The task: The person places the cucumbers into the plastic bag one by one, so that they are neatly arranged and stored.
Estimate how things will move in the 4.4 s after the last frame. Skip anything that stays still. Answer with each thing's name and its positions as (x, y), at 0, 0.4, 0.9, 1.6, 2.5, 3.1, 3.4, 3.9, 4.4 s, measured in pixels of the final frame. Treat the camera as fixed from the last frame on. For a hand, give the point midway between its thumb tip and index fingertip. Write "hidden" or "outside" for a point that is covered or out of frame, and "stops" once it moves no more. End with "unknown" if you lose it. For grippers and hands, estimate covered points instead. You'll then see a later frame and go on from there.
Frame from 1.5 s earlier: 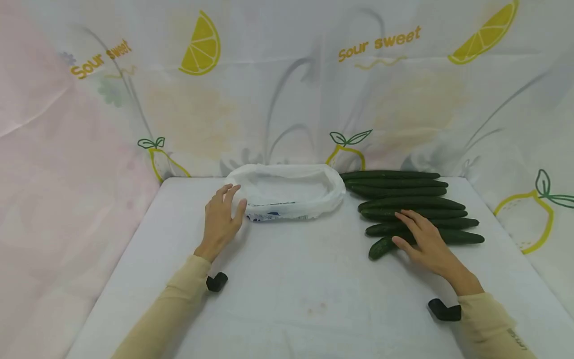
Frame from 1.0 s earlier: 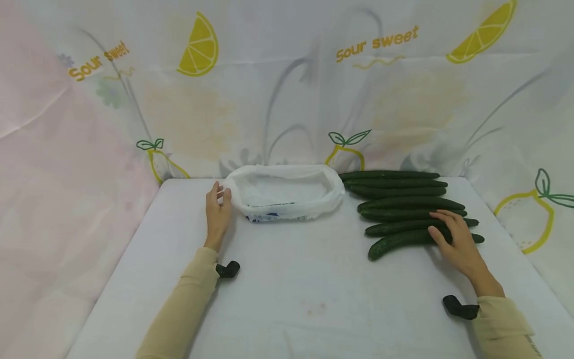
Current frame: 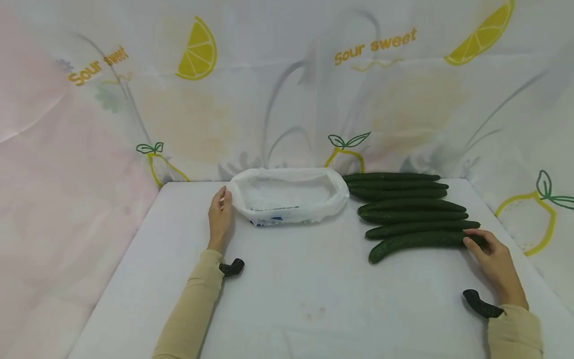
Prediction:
curved green cucumber: (426, 238) (425, 239) (425, 242) (423, 243) (422, 223) (409, 210) (400, 206) (385, 197) (373, 193)
right hand: (462, 235) (458, 237) (452, 243) (445, 245) (451, 228) (437, 218) (428, 214) (415, 205) (402, 200)

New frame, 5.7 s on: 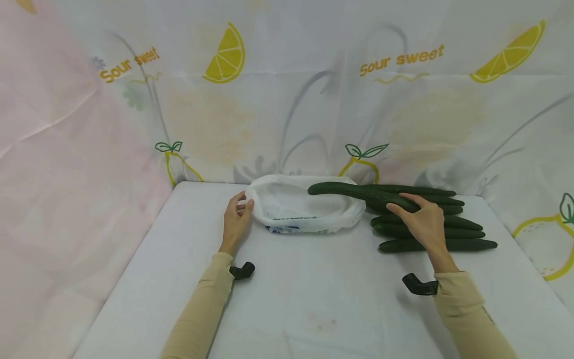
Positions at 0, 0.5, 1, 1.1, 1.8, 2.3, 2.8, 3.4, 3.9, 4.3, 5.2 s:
curved green cucumber: (364, 193) (353, 191) (346, 191) (344, 190) (335, 189) (324, 190) (319, 190) (311, 188) (303, 187) (299, 189) (302, 193)
right hand: (390, 200) (378, 197) (371, 195) (370, 194) (359, 192) (348, 192) (343, 191) (334, 189) (325, 186) (324, 188) (332, 192)

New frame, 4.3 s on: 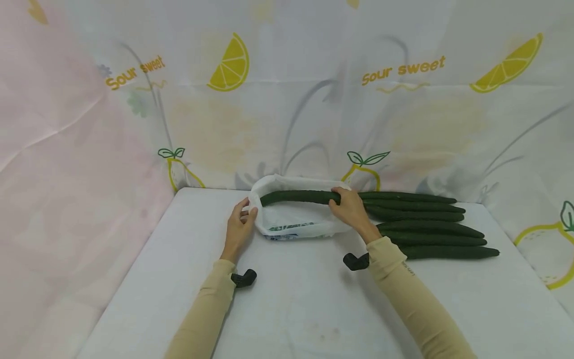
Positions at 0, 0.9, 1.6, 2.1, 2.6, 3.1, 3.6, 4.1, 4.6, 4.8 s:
right hand: (326, 194) (334, 198) (339, 199) (341, 197) (345, 201) (352, 202) (356, 199) (364, 204) (382, 218) (390, 222)

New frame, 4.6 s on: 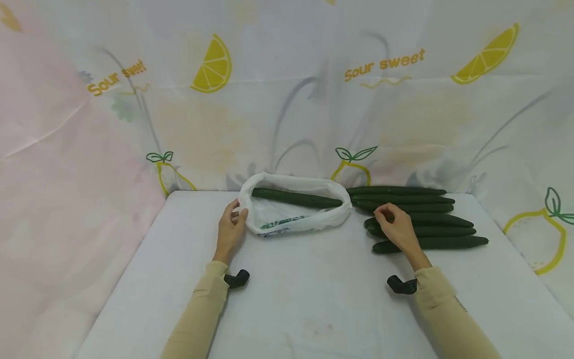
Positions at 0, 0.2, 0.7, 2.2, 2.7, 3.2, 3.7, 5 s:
right hand: (371, 213) (379, 216) (404, 224) (469, 238) (475, 240) (474, 241) (467, 244) (463, 250)

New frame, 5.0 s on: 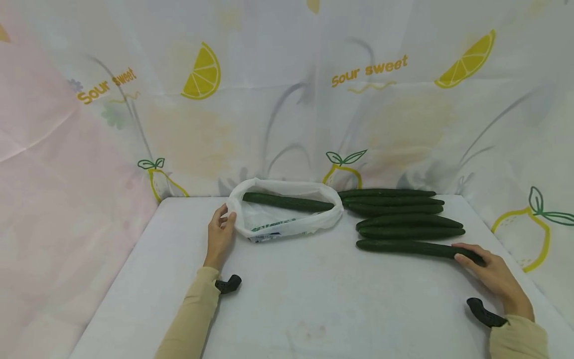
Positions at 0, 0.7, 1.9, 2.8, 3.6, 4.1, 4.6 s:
straight green cucumber: (421, 248) (421, 235) (398, 213) (380, 208) (366, 207) (354, 204) (343, 205)
right hand: (453, 250) (457, 241) (432, 220) (410, 213) (395, 211) (383, 209) (371, 207)

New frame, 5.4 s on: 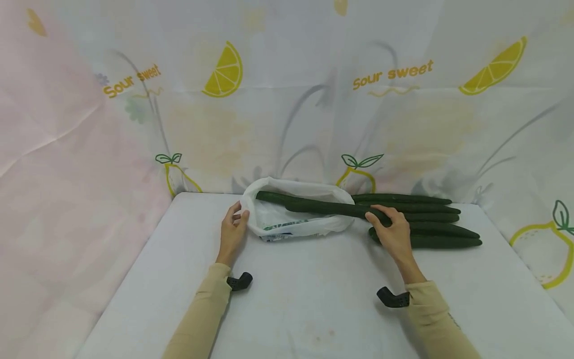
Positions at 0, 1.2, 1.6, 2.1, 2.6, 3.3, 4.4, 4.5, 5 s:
straight green cucumber: (339, 208) (319, 205) (312, 205) (304, 204) (298, 204) (295, 205) (297, 211) stops
right hand: (365, 211) (344, 206) (337, 203) (327, 203) (319, 203) (318, 202) (326, 212) stops

